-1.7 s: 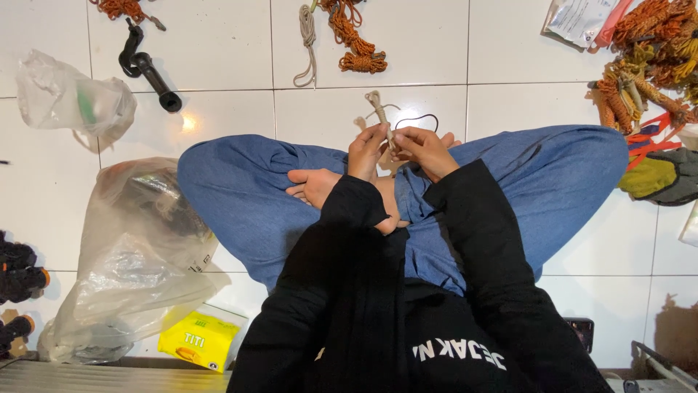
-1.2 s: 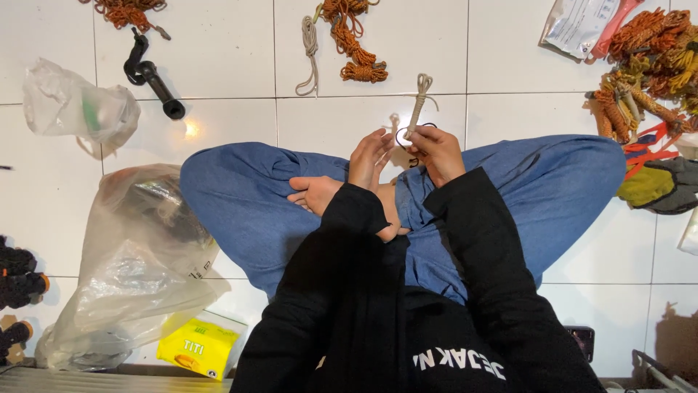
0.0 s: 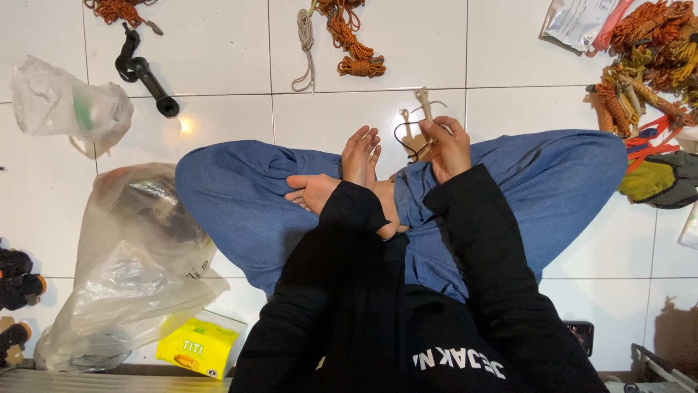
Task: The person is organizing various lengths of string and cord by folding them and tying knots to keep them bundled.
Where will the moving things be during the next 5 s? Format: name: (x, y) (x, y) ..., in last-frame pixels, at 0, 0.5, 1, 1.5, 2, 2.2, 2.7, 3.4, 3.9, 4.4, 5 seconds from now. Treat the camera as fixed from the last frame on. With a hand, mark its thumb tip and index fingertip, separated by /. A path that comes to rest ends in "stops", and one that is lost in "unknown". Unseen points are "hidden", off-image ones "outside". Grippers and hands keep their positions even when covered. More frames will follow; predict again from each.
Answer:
short wrapped white cord bundle: (426, 109) (559, 99) (606, 129) hidden hidden hidden hidden hidden hidden hidden hidden
long off-white cord: (306, 44) (306, 44) (306, 44) (306, 44) (306, 44) (362, 105) (418, 151) (380, 141) (394, 113) (422, 103) (392, 95)
left hand: (370, 137)/(367, 128) (347, 112)/(350, 109) (329, 99)/(332, 96) (335, 101)/(335, 97) (347, 130)/(341, 130) (359, 116)/(354, 109) (410, 142)/(411, 137) (366, 117)/(370, 116) (318, 101)/(326, 99) (319, 96)/(348, 105) (203, 91)/(215, 84)
right hand: (426, 122)/(436, 119) (575, 104)/(588, 99) (684, 116)/outside (409, 104)/(408, 90) (362, 91)/(347, 70) (372, 94)/(371, 90) (426, 148)/(426, 136) (391, 140)/(390, 133) (463, 91)/(459, 93) (541, 81)/(533, 74) (555, 100)/(550, 106)

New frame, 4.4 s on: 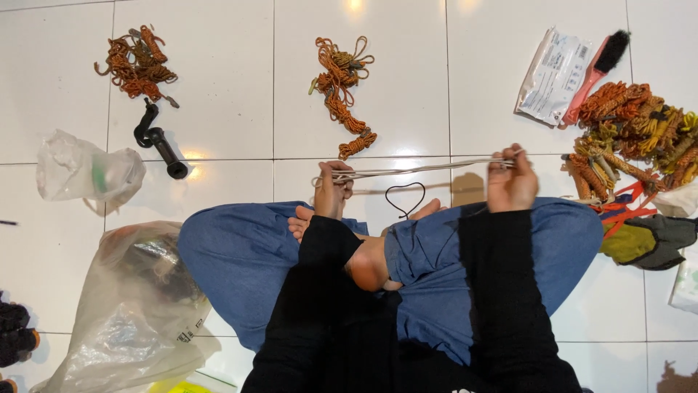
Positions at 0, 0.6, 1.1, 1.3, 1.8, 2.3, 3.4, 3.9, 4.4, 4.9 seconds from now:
long off-white cord: (414, 169) (392, 167) (390, 152) (408, 131) (450, 149) (414, 225) (388, 239) (388, 252) (391, 266) hidden
left hand: (320, 163)/(346, 169) (215, 157)/(226, 150) (138, 163)/(153, 147) (177, 126)/(184, 122) (395, 181)/(422, 177) (374, 184)/(402, 188) (411, 217)/(422, 229) (398, 208)/(398, 231) (379, 188)/(418, 181) (370, 189)/(400, 173)
right hand: (523, 151)/(515, 145) (535, 172)/(531, 176) (572, 139)/(568, 143) (545, 132)/(548, 142) (389, 229)/(392, 229) (425, 216)/(427, 213) (398, 210)/(397, 209) (404, 215)/(397, 202) (388, 223)/(384, 226) (393, 266)/(395, 262)

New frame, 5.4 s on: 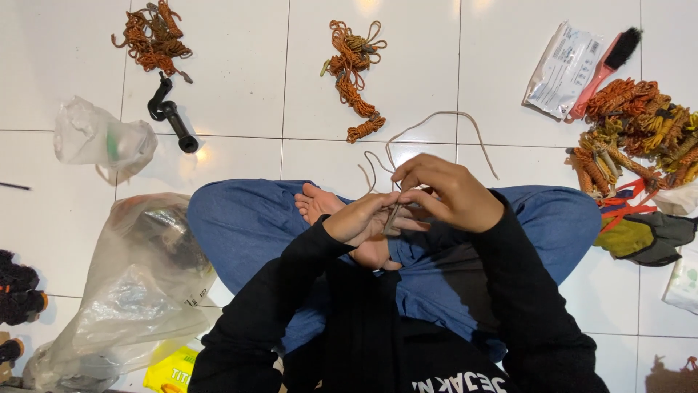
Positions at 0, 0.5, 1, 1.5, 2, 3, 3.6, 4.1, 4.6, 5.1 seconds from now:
long off-white cord: (392, 207) (393, 208) (395, 209) (401, 222) (397, 224) (402, 213) (416, 191) (413, 194) (409, 193) (401, 214)
left hand: (399, 187)/(429, 203) (405, 204)/(432, 211) (404, 204)/(429, 229) (415, 220)/(444, 234) (407, 213)/(445, 221) (395, 198)/(433, 238) (409, 201)/(418, 217) (413, 200)/(417, 213) (405, 198)/(413, 217) (406, 196)/(417, 210)
right hand: (400, 196)/(404, 198) (403, 194)/(409, 183) (408, 196)/(403, 191) (414, 209)/(402, 203) (408, 208)/(400, 205) (411, 211)/(400, 202) (417, 189)/(413, 177) (419, 187)/(414, 179) (413, 176)/(410, 168) (405, 185)/(400, 177)

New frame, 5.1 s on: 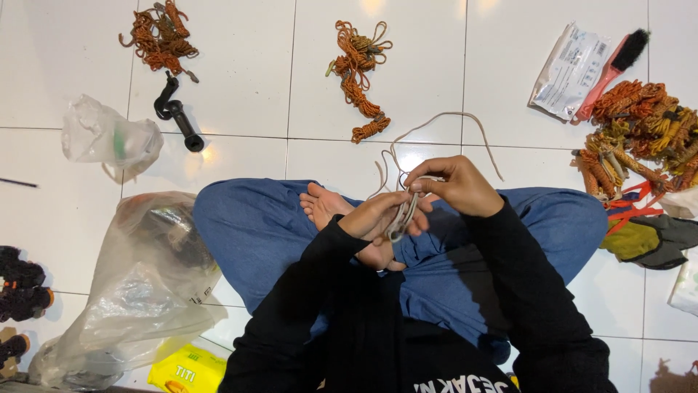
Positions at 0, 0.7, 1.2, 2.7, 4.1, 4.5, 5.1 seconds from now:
long off-white cord: (405, 213) (399, 178) (385, 175) (315, 137) (387, 183) (378, 188) (367, 179)
left hand: (411, 195)/(422, 210) (399, 181)/(410, 201) (364, 156)/(391, 159) (9, 129)/(35, 137) (383, 179)/(386, 198) (392, 168)/(392, 190) (352, 140)/(361, 159)
right hand: (410, 184)/(404, 177) (412, 175)/(419, 174) (392, 188)/(387, 171) (623, 136)/(624, 143) (383, 194)/(382, 170) (380, 181)/(384, 170) (367, 200)/(370, 186)

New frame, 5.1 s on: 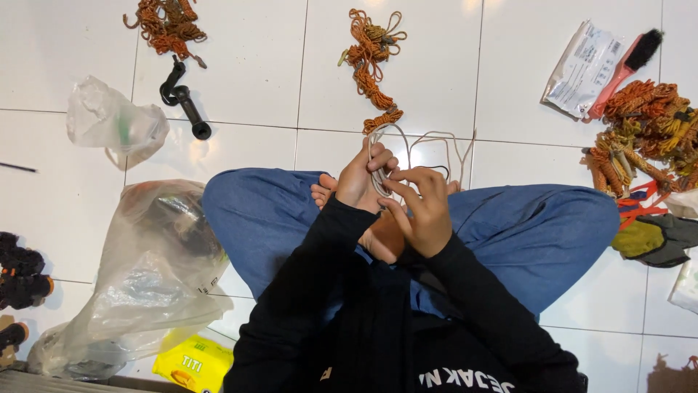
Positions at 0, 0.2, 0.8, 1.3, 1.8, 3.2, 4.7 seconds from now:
long off-white cord: (380, 175) (376, 175) (384, 154) (393, 168) (250, 116) (369, 165) (352, 189)
left hand: (364, 134)/(373, 154) (362, 142)/(375, 159) (379, 154)/(395, 177) (386, 170)/(389, 190) (199, 94)/(216, 94) (367, 167)/(379, 178) (315, 136)/(334, 148)
right hand: (379, 196)/(384, 182) (380, 200)/(383, 192) (409, 181)/(423, 148) (409, 157)/(412, 154) (486, 150)/(476, 164) (378, 166)/(382, 171) (382, 197)/(371, 200)

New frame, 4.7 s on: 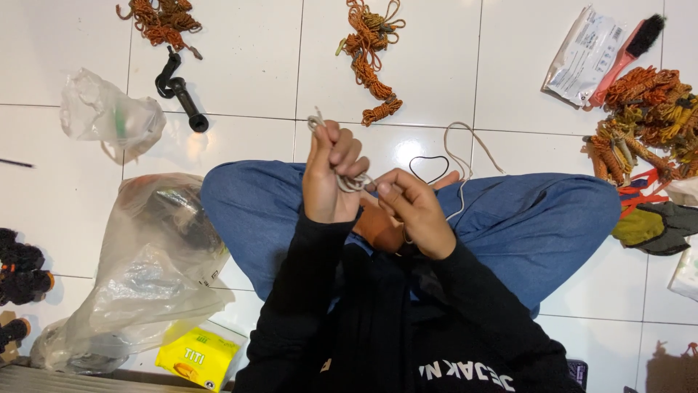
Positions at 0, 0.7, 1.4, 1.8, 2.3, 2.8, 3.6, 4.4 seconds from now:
long off-white cord: (351, 180) (361, 166) (377, 177) (394, 180) (407, 190) (401, 184) (433, 167) (404, 157)
left hand: (313, 127)/(333, 138) (350, 148)/(368, 160) (344, 175)/(353, 138) (399, 210)/(396, 168) (403, 196)/(395, 198) (398, 174)/(395, 183) (423, 172)/(433, 184) (394, 159)/(409, 175)
right hand: (381, 187)/(370, 191) (368, 185)/(371, 176) (395, 176)/(399, 188) (400, 192)/(402, 189) (416, 180)/(407, 189) (412, 165)/(414, 174) (440, 163)/(428, 165) (414, 168)/(418, 167)

